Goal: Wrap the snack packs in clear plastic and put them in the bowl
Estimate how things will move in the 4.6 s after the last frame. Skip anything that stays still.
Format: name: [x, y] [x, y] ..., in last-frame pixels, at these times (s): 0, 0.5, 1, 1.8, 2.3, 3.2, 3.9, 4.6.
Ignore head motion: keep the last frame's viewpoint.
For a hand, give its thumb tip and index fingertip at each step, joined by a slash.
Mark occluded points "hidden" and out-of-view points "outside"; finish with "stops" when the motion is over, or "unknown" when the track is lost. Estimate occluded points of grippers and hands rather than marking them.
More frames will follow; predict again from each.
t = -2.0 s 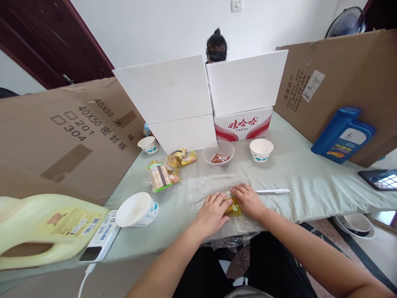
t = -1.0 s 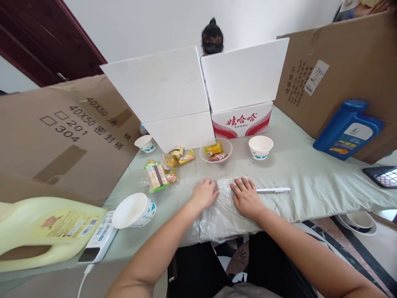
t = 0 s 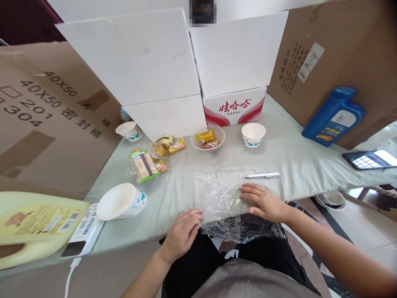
clear plastic sheet: [225, 201] [217, 204] [212, 197] [210, 194] [215, 194] [212, 194] [213, 204] [214, 192]
left hand: [196, 225]/[202, 226] [183, 212]/[183, 212] [177, 200]/[177, 203] [178, 198]/[176, 189] [199, 200]/[200, 189] [214, 200]/[211, 183] [182, 230]/[189, 226] [184, 192]/[187, 191]
right hand: [249, 213]/[240, 197] [254, 222]/[246, 216] [248, 211]/[242, 197] [239, 185]/[239, 173] [242, 185]/[236, 177] [221, 188]/[218, 179] [252, 213]/[245, 210] [242, 183]/[243, 184]

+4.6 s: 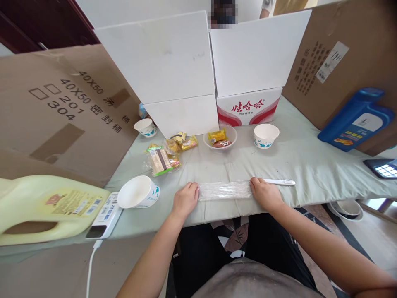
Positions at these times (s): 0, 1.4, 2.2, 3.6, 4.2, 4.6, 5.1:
clear plastic sheet: [225, 190] [235, 207] [227, 191] [229, 195] [232, 205] [230, 193] [234, 192]
left hand: [196, 188]/[198, 187] [223, 195]/[226, 192] [231, 212]/[236, 209] [224, 186]/[230, 183] [229, 193]/[237, 187] [222, 192]/[232, 176] [230, 194]/[230, 194]
right hand: [253, 183]/[254, 184] [254, 230]/[243, 234] [224, 176]/[224, 175] [235, 230]/[226, 207] [238, 220]/[230, 217] [232, 186]/[231, 182] [237, 182]/[237, 180]

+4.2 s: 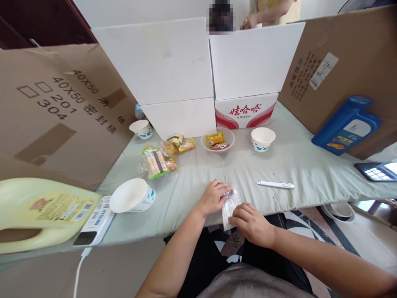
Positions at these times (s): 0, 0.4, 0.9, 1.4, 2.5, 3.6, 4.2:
clear plastic sheet: [230, 208] [227, 195] [231, 194] [225, 195] hidden hidden hidden
green-edged cracker pack: [155, 162] [155, 162] [155, 162] [155, 162] [155, 162] [227, 190] [227, 189]
white utility knife: [276, 184] [276, 184] [276, 184] [276, 184] [276, 184] [270, 183] [265, 181]
left hand: [227, 196]/[234, 189] [220, 194]/[229, 179] [228, 197]/[228, 197] [220, 201]/[223, 200] [199, 185]/[201, 181] [213, 200]/[215, 192] [216, 200]/[212, 185]
right hand: [236, 223]/[228, 220] [230, 188]/[228, 185] [235, 184]/[235, 182] [230, 202]/[224, 200] unknown

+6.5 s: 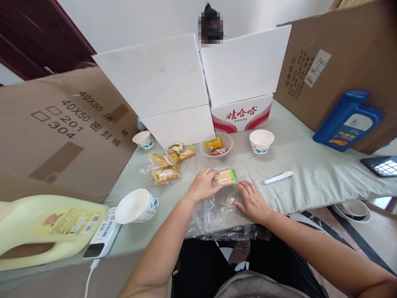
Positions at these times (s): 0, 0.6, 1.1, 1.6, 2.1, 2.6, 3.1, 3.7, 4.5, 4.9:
green-edged cracker pack: [225, 177] [203, 168] [196, 149] [200, 149] [204, 148] stops
clear plastic sheet: [222, 212] [217, 207] [219, 203] [221, 202] [227, 203] [228, 203] [224, 197] [220, 192] [224, 195] [226, 195]
left hand: [221, 187]/[222, 175] [204, 175]/[203, 163] [189, 152]/[194, 144] unknown
right hand: [234, 202]/[235, 188] [235, 202]/[234, 192] [235, 201]/[234, 192] [236, 202]/[234, 192] [237, 199]/[236, 191] [266, 236]/[257, 211] [259, 196]/[257, 191] [247, 178]/[249, 173] [259, 210]/[253, 198] [263, 201]/[259, 202]

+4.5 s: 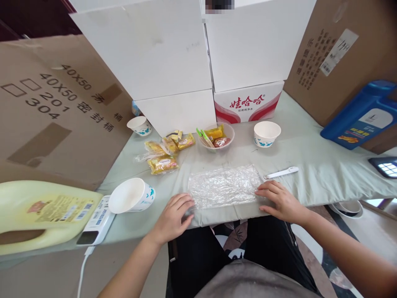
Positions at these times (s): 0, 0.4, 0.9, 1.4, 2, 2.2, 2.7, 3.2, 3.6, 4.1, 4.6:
clear plastic sheet: [224, 188] [226, 188] [223, 182] [222, 181] [228, 190] [230, 191] [223, 191] [220, 187] [223, 191] [226, 191] [230, 200]
left hand: [190, 212]/[195, 205] [185, 206]/[190, 207] [191, 181]/[195, 178] [217, 197]/[213, 179] [232, 201]/[233, 196] [232, 205]/[234, 202] [222, 207]/[228, 198] [214, 201]/[216, 187] [213, 182]/[215, 182] [219, 188]/[224, 184] [223, 194]/[230, 188]
right hand: [260, 205]/[255, 193] [265, 197]/[260, 197] [254, 173]/[254, 172] [233, 200]/[231, 177] [264, 215]/[257, 202] [264, 215]/[256, 205] [243, 205]/[235, 208] [215, 173]/[210, 170] [214, 175]/[211, 171] [234, 232]/[225, 206] [239, 218]/[233, 217]

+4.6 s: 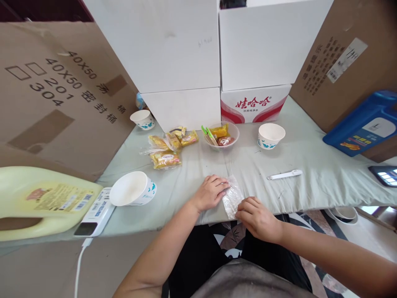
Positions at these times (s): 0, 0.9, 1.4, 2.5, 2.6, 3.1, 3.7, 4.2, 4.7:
clear plastic sheet: [232, 199] [226, 186] [229, 182] hidden hidden hidden hidden hidden hidden
orange snack pack in clear plastic: [166, 160] [166, 160] [166, 160] [166, 160] [166, 160] [167, 159] [231, 188] stops
white utility knife: [285, 174] [285, 174] [285, 174] [285, 174] [285, 174] [281, 177] [280, 177] [252, 181] [276, 178]
left hand: [226, 193]/[232, 188] [214, 185]/[222, 174] [224, 189]/[223, 182] [225, 194]/[225, 181] [224, 189]/[224, 181] [168, 161]/[169, 154] [228, 179]/[227, 182] [220, 188]/[222, 183] [228, 190]/[230, 187]
right hand: [241, 217]/[234, 216] [222, 179]/[222, 179] [231, 170]/[231, 170] [260, 136]/[264, 139] [263, 136]/[267, 138] [280, 179]/[278, 174] [283, 180]/[279, 175] [255, 184]/[248, 180] [276, 179]/[273, 175]

